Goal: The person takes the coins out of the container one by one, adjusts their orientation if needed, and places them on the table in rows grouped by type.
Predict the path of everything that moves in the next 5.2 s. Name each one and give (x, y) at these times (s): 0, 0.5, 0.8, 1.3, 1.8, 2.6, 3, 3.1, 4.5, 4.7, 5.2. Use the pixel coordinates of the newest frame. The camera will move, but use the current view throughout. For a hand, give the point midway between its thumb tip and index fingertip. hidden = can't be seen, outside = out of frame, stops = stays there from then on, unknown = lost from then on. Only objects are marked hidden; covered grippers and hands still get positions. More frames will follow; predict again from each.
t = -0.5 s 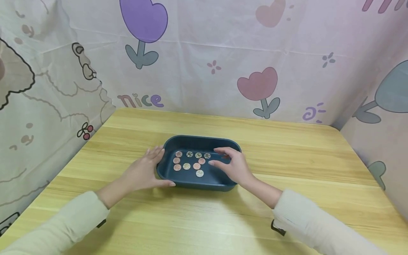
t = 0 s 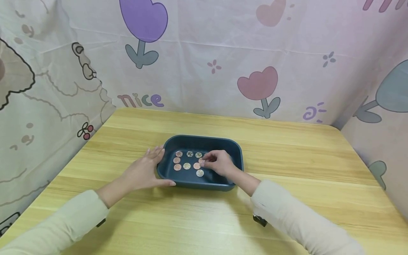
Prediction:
silver coin: (200, 173) (200, 173) (200, 174) (202, 174) (204, 168) (237, 155) (254, 158) (254, 160) (251, 165) stops
right hand: (198, 164) (195, 174) (196, 175) (198, 174) (203, 167) (238, 156) (254, 160) (255, 161) (250, 149) (240, 145) (208, 146)

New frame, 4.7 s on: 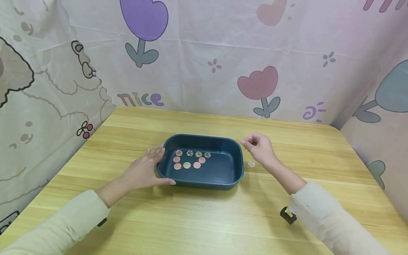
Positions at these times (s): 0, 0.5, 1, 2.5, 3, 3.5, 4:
pale gold coin: (187, 165) (187, 165) (187, 165) (191, 167) (193, 163) (206, 160) (235, 157)
right hand: (240, 144) (208, 145) (188, 156) (187, 165) (191, 162) (205, 159) (237, 158)

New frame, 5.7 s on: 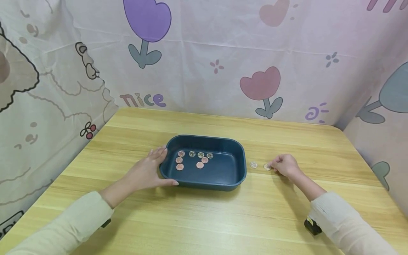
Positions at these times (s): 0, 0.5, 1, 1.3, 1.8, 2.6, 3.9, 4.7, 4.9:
copper coin: (200, 165) (200, 165) (200, 165) (200, 165) (200, 165) (200, 167) (225, 160) (257, 170) (257, 176)
right hand: (269, 166) (260, 150) (226, 148) (208, 150) (196, 160) (195, 168) (225, 160) (258, 172) (257, 177)

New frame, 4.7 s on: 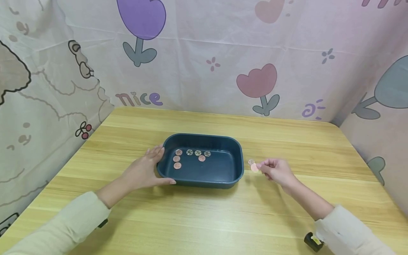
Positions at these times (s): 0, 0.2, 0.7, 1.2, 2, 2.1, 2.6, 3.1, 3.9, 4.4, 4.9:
copper coin: (254, 167) (254, 174) (253, 177) stops
copper coin: (201, 158) (201, 158) (201, 158) (201, 158) (201, 158) (201, 158) (201, 158) (201, 158) (202, 160) (205, 162) (210, 160)
right hand: (255, 169) (254, 175) (255, 180) (256, 176) (224, 148) (217, 146) (198, 144) (196, 153) (197, 160) (203, 160) (209, 159)

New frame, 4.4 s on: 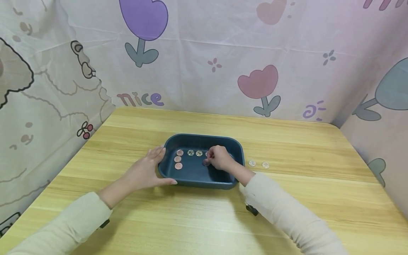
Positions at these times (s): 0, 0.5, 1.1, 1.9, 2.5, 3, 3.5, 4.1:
copper coin: (207, 162) (211, 160) (232, 160) (269, 175) (269, 181) stops
right hand: (204, 161) (210, 159) (232, 161) (269, 176) (270, 184) (269, 168) (238, 157) (200, 155)

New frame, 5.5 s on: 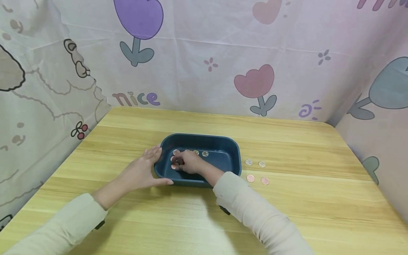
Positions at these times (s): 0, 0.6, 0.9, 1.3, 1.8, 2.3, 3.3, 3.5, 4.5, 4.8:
copper coin: (175, 166) (180, 169) (183, 169) (189, 169) (200, 161) (220, 158) (276, 175) (278, 177) (278, 184) (278, 184)
right hand: (167, 166) (175, 169) (177, 170) (186, 168) (198, 161) (219, 158) (277, 177) (278, 179) (281, 176) (276, 165)

